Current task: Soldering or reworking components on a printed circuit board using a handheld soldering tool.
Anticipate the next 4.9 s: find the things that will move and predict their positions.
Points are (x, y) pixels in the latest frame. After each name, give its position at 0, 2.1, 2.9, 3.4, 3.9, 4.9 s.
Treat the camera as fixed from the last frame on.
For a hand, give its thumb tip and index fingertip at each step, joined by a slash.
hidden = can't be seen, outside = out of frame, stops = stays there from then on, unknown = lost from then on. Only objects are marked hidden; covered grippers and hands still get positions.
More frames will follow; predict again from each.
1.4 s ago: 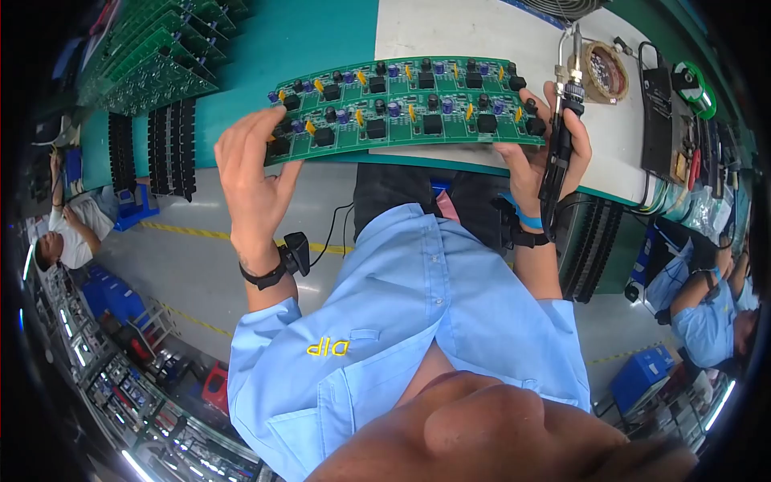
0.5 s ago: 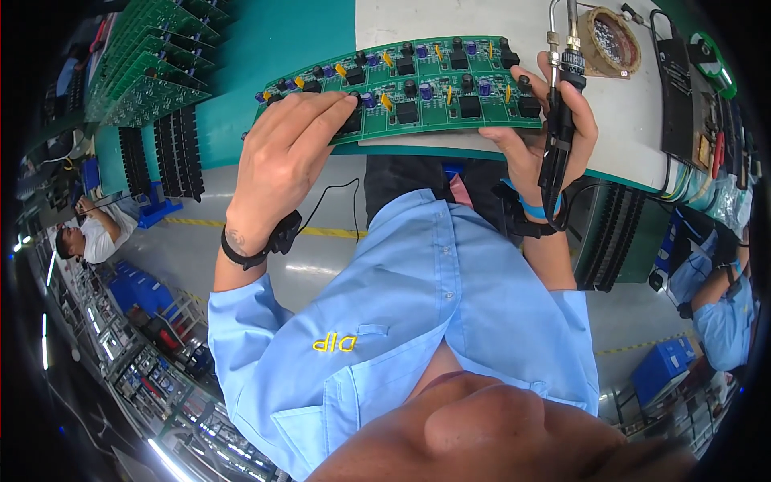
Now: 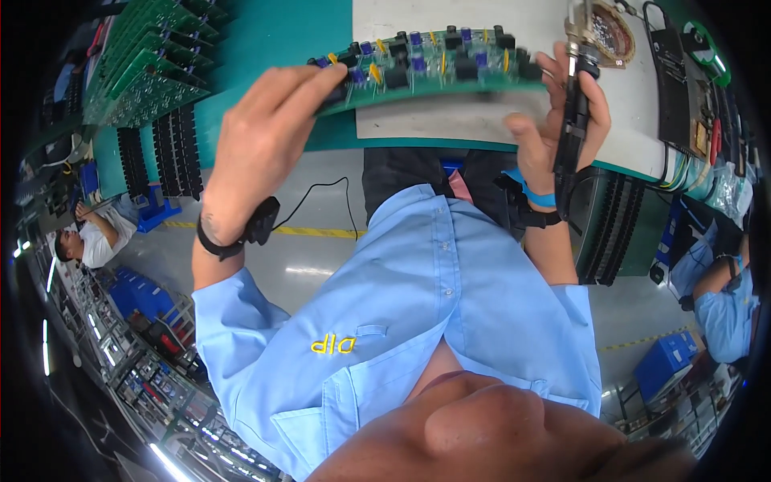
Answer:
green circuit board panel: (416, 66) (428, 49) (428, 50) (427, 50) (434, 50) (452, 52)
black soldering gun: (576, 102) (475, 135) (471, 136) (471, 132) (475, 134) (633, 122)
left hand: (309, 110)/(338, 73) (423, 85)/(392, 35) stops
right hand: (503, 106)/(583, 74) (454, 161)/(468, 129) (454, 163)/(465, 128) (455, 161)/(468, 126) (452, 162)/(466, 131) (620, 111)/(640, 97)

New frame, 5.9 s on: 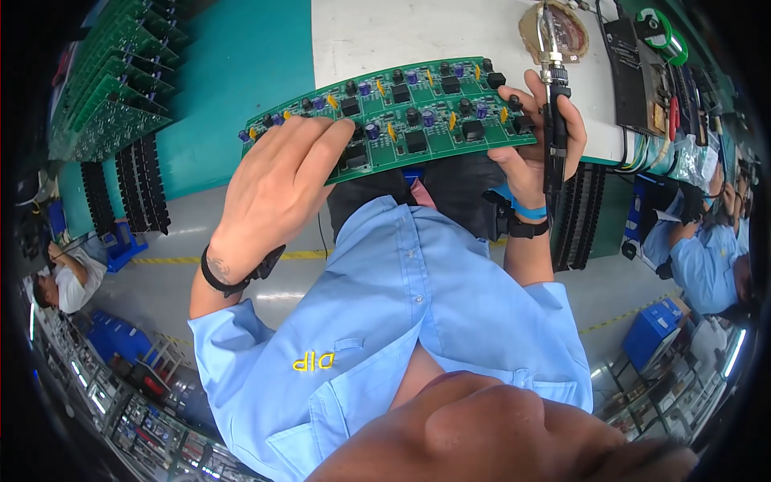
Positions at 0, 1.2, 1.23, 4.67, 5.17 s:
green circuit board panel: (385, 117) (400, 125) (401, 125) (413, 79) (413, 78)
black soldering gun: (555, 108) (559, 132) (560, 132) (473, 127) (476, 126)
left hand: (321, 178)/(350, 123) (401, 161)/(436, 129) (400, 160)/(434, 128) (391, 52)/(392, 26) (392, 53)/(391, 25)
right hand: (480, 159)/(559, 96) (461, 187)/(560, 122) (460, 187)/(560, 122) (443, 155)/(468, 119) (445, 155)/(473, 120)

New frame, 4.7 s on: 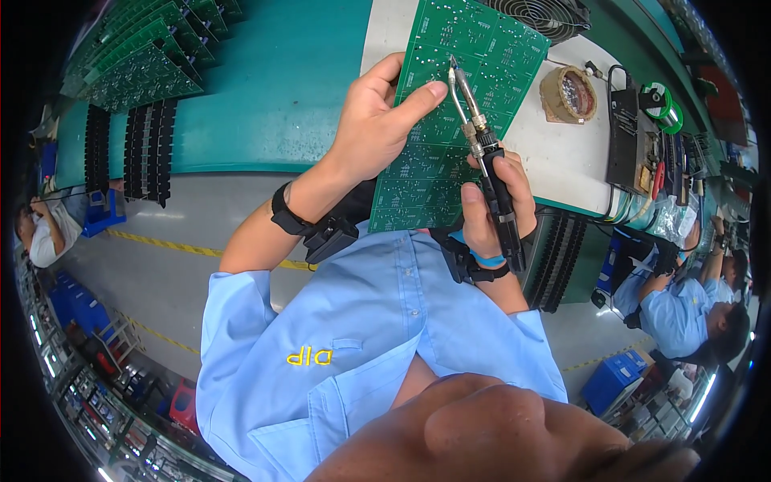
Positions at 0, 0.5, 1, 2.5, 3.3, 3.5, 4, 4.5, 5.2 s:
green circuit board panel: (452, 114) (452, 114) (451, 116) (475, 165) (422, 215) (437, 207) (456, 133) stops
black soldering gun: (492, 166) (494, 165) (493, 168) (585, 184) (547, 208) (552, 201) (524, 186) (491, 179) (487, 179)
left hand: (441, 87)/(443, 64) (442, 88)/(443, 62) (443, 91)/(444, 65) (430, 193)/(453, 161) (410, 234)/(444, 207) (409, 230)/(445, 201) (443, 106)/(448, 87) stops
right hand: (459, 186)/(490, 158) (461, 187)/(494, 160) (463, 190)/(495, 163) (564, 199)/(596, 172) (478, 267)/(547, 196) (488, 250)/(559, 188) (500, 212)/(540, 180) (464, 196)/(488, 175) (459, 197)/(484, 176)

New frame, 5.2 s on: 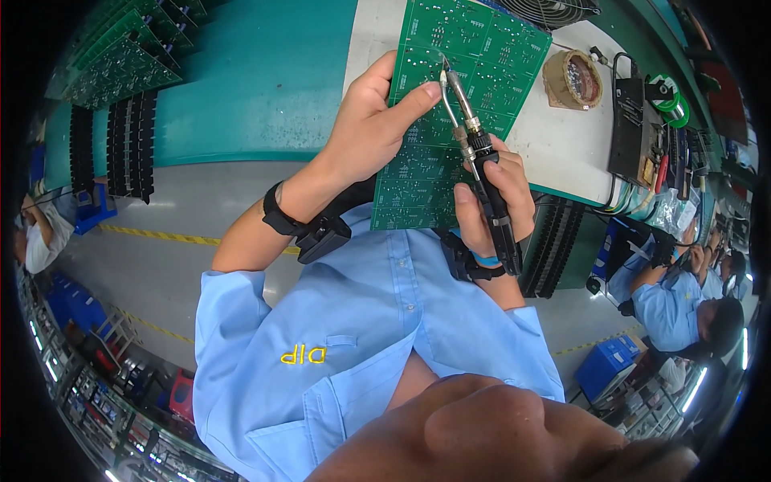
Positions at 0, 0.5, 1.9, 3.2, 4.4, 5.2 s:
green circuit board panel: (448, 111) (448, 110) (377, 202) (375, 171) (386, 172) (414, 99)
black soldering gun: (484, 166) (486, 168) (554, 190) (523, 172) (515, 166) (531, 158)
left hand: (437, 88)/(441, 63) (438, 88)/(443, 63) (403, 239)/(430, 211) (396, 212)/(426, 181) (387, 194)/(437, 140) (387, 64)/(413, 50)
right hand: (453, 184)/(481, 163) (454, 187)/(482, 166) (500, 267)/(557, 166) (456, 263)/(523, 165) (436, 244)/(513, 154) (504, 190)/(545, 154)

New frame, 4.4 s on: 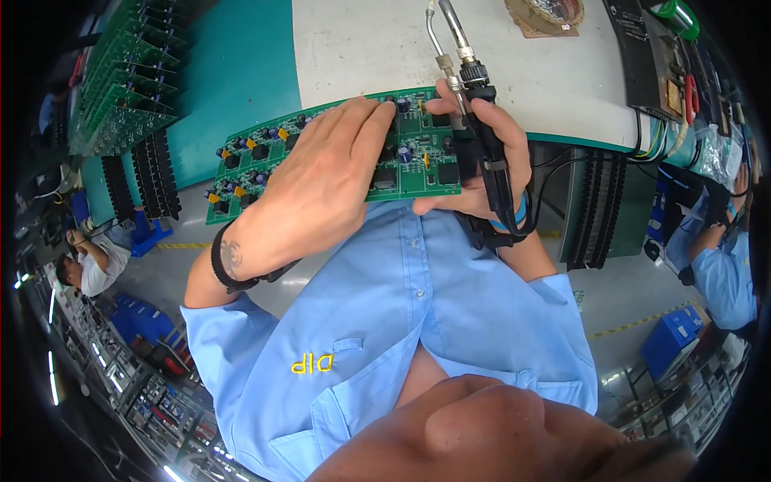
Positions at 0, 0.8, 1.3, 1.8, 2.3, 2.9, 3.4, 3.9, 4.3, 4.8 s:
green circuit board panel: (337, 154) (340, 78) (349, 70) (351, 68) (352, 69) (353, 70) (355, 69) (352, 70) (324, 93) (411, 142)
black soldering gun: (482, 114) (477, 98) (461, 94) (464, 96) (468, 98) (470, 99) (471, 101) (528, 96) (588, 80) (510, 102)
left hand: (353, 174)/(386, 109) (300, 58)/(327, 33) (314, 58)/(343, 35) (318, 60)/(345, 35) unknown
right hand: (417, 217)/(469, 101) (459, 144)/(490, 88) (445, 127)/(456, 87) unknown

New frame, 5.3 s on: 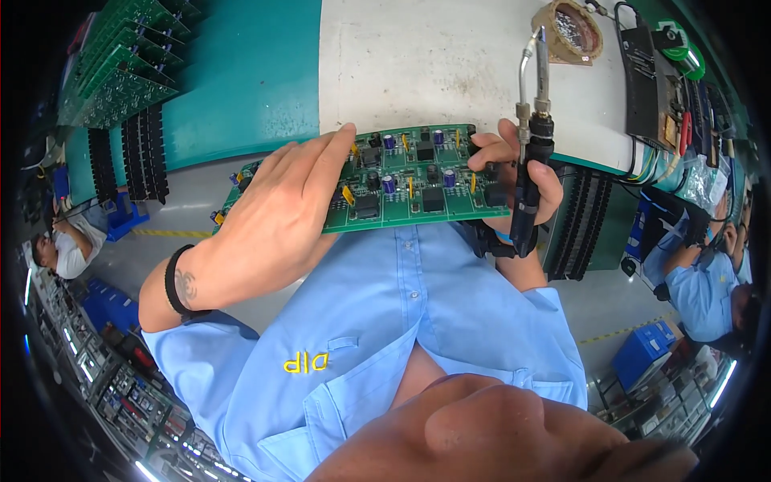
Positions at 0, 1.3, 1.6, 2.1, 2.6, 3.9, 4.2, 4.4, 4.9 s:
green circuit board panel: (361, 178) (372, 100) (369, 103) (383, 97) (384, 92) hidden (388, 92) stops
black soldering gun: (536, 151) (581, 143) (529, 135) (481, 138) (482, 142) stops
left hand: (329, 219)/(351, 130) (314, 163)/(334, 109) (346, 93)/(363, 74) (364, 108)/(378, 77) (363, 104)/(379, 75) unknown
right hand: (517, 175)/(502, 117) (533, 169)/(573, 131) (500, 175)/(537, 125) (456, 167)/(483, 133) (462, 167)/(483, 136) stops

